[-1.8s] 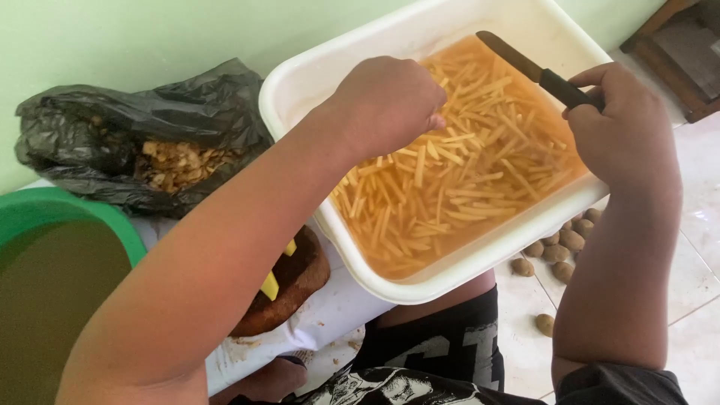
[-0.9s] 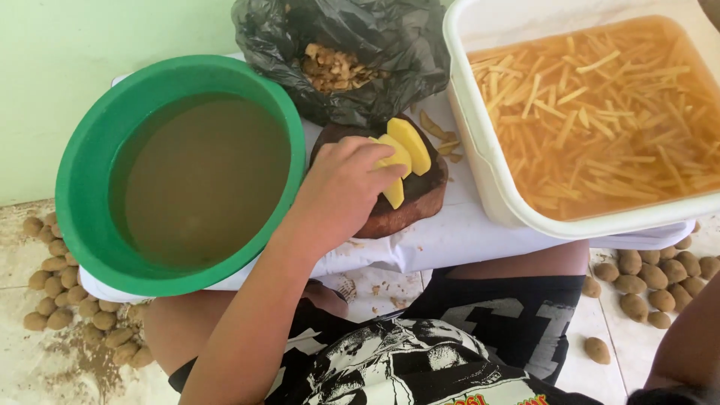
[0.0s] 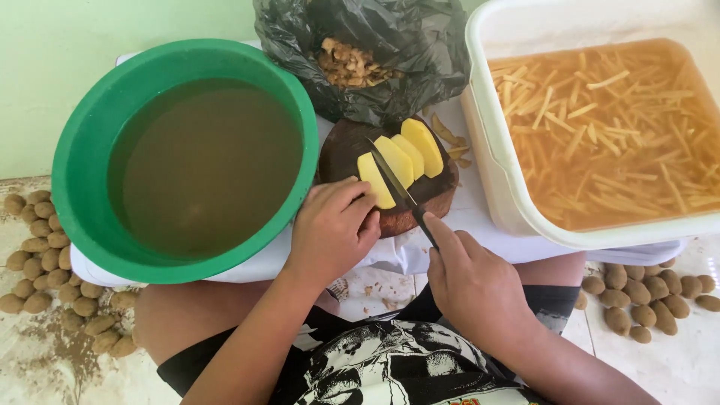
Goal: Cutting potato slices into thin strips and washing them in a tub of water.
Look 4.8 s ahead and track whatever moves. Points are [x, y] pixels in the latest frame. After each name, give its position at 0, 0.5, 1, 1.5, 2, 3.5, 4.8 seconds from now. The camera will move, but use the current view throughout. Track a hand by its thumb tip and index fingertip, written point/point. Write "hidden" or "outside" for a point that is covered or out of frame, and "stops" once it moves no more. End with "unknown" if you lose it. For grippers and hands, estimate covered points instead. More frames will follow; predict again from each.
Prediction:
black-handled knife: [409, 202] [398, 205] [397, 209] [404, 212] [402, 206] [397, 213] [391, 211]
left hand: [371, 211]/[375, 196] [377, 212]/[368, 184] stops
right hand: [440, 252]/[435, 212] [426, 258]/[419, 219] [424, 262]/[417, 219] [425, 263]/[425, 215] [428, 260]/[422, 216] [419, 264]/[418, 220] [415, 266]/[415, 218]

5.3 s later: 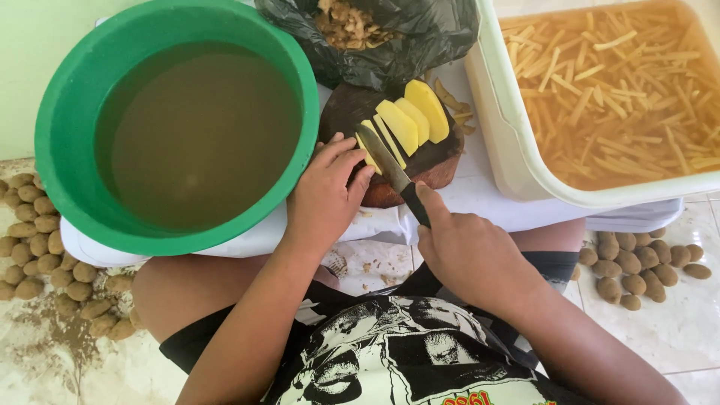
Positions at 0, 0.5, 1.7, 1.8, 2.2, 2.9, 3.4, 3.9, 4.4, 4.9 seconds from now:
black-handled knife: [404, 186] [411, 179] [426, 173] [425, 173] [417, 177] [405, 183] [404, 183] [408, 182] [412, 185] [536, 169]
peeled potato slice: [372, 149] [379, 144] [379, 150] [379, 148] [373, 148] [370, 145] [372, 142] [372, 141] [377, 141] [509, 91]
left hand: [367, 169]/[363, 153] [369, 171]/[364, 154] [359, 163]/[370, 133] [360, 163]/[366, 141] [369, 164]/[369, 153] [375, 159]/[371, 143] [371, 158]/[371, 136] [362, 154]/[352, 122] [368, 155]/[365, 143] [496, 115]/[515, 103]
right hand: [425, 233]/[429, 185] [444, 230]/[433, 183] [456, 216]/[449, 178] [454, 217]/[449, 181] [451, 220]/[442, 187] [443, 218]/[426, 190] [440, 220]/[425, 190] [444, 220]/[428, 187] [454, 225]/[433, 192] [580, 238]/[564, 180]

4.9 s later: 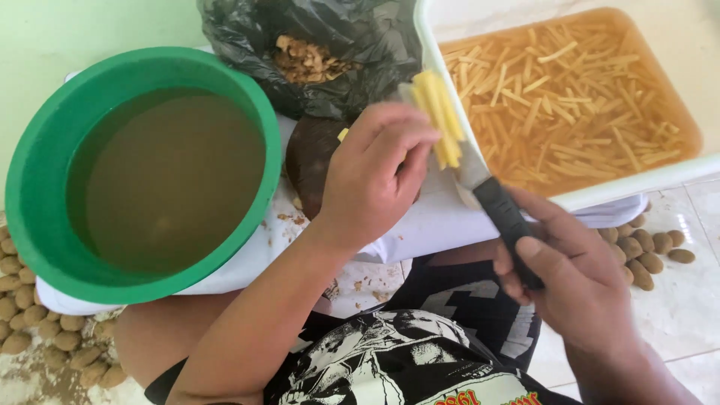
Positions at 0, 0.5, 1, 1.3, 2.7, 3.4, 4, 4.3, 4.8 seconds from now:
black-handled knife: [480, 183] [615, 123] [615, 121] [637, 107] [676, 52] [703, 54] [689, 59] [690, 68] [628, 100]
peeled potato slice: [438, 118] [588, 80] [565, 101] hidden hidden hidden hidden hidden hidden
pile of thin potato strips: [557, 104] [557, 104] [557, 104] [557, 104] [543, 119] [545, 104] [548, 115] [550, 110] [543, 115]
left hand: [427, 142]/[435, 133] [565, 74]/[593, 58] [536, 82]/[567, 71] [517, 89]/[524, 74] [501, 130]/[530, 109] [579, 179]/[648, 150] [499, 139]/[512, 141] [515, 56]/[556, 59] [485, 135]/[522, 70]
right hand: [527, 246]/[507, 192] [658, 189]/[645, 143] [663, 177]/[653, 139] [675, 171]/[671, 127] [716, 89]/[706, 59] outside outside outside/[716, 79] [677, 133]/[653, 111]

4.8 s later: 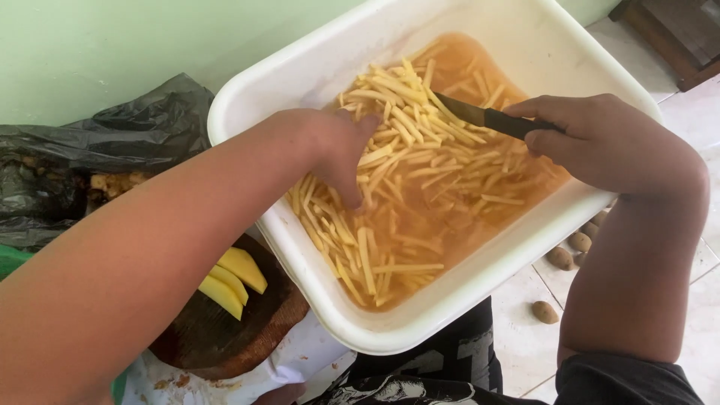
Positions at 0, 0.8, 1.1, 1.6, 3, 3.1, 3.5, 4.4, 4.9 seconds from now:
black-handled knife: [487, 118] [499, 105] [505, 95] [503, 93] [512, 71] [519, 63] [453, 127] [244, 330] [240, 338]
peeled potato slice: [222, 296] [222, 296] [222, 296] [222, 296] [222, 296] [222, 296] [224, 319] [199, 313] [197, 315]
pile of thin potato strips: [405, 169] [421, 183] [424, 175] [424, 177] [395, 174] stops
left hand: [350, 217]/[372, 118] [422, 132]/[435, 119] [395, 125]/[389, 125] [421, 133]/[392, 133] [344, 168]/[365, 115] [282, 183]/[294, 135] [210, 322]/[217, 294] [221, 339]/[188, 320] [207, 343]/[181, 324]
right hand: [544, 146]/[517, 120] [562, 126]/[538, 111] [567, 123]/[544, 103] [566, 119]/[543, 97] [575, 88]/[553, 66] [585, 79]/[561, 57] unknown

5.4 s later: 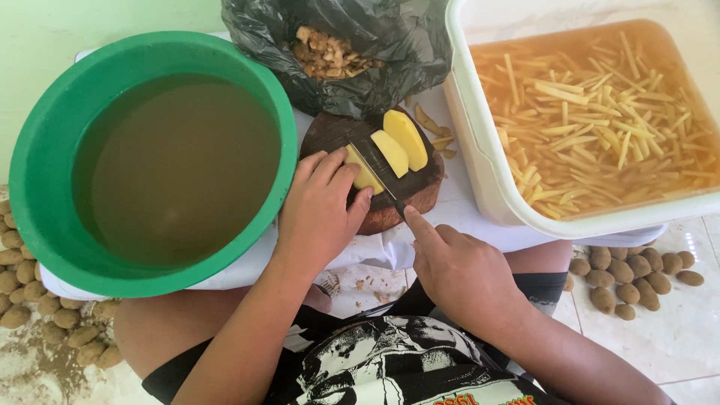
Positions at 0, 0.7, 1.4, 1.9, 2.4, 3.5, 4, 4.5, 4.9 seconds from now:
black-handled knife: [395, 201] [402, 202] [394, 204] [395, 200] [396, 206] [392, 204] [403, 202] [399, 209] [409, 220]
right hand: [425, 247]/[415, 207] [428, 246]/[420, 210] [425, 252]/[416, 210] [423, 256]/[420, 209] [429, 259]/[422, 211] [423, 253]/[419, 207] [430, 250]/[427, 207] [428, 258]/[425, 211] [440, 267]/[436, 222]

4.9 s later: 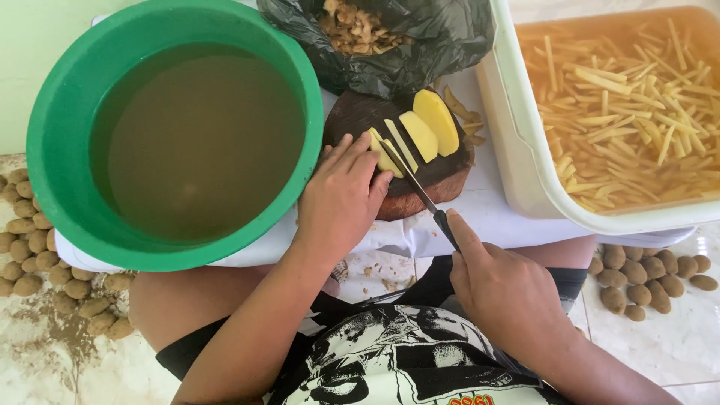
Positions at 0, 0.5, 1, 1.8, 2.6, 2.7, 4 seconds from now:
black-handled knife: [432, 208] [421, 190] [414, 191] [422, 190] [421, 188] [421, 188] [420, 201]
right hand: [462, 258]/[461, 212] [450, 239]/[446, 191] [448, 244]/[438, 197] [452, 245]/[445, 194] [452, 241]/[446, 194] [452, 242]/[444, 193] [457, 245]/[449, 197]

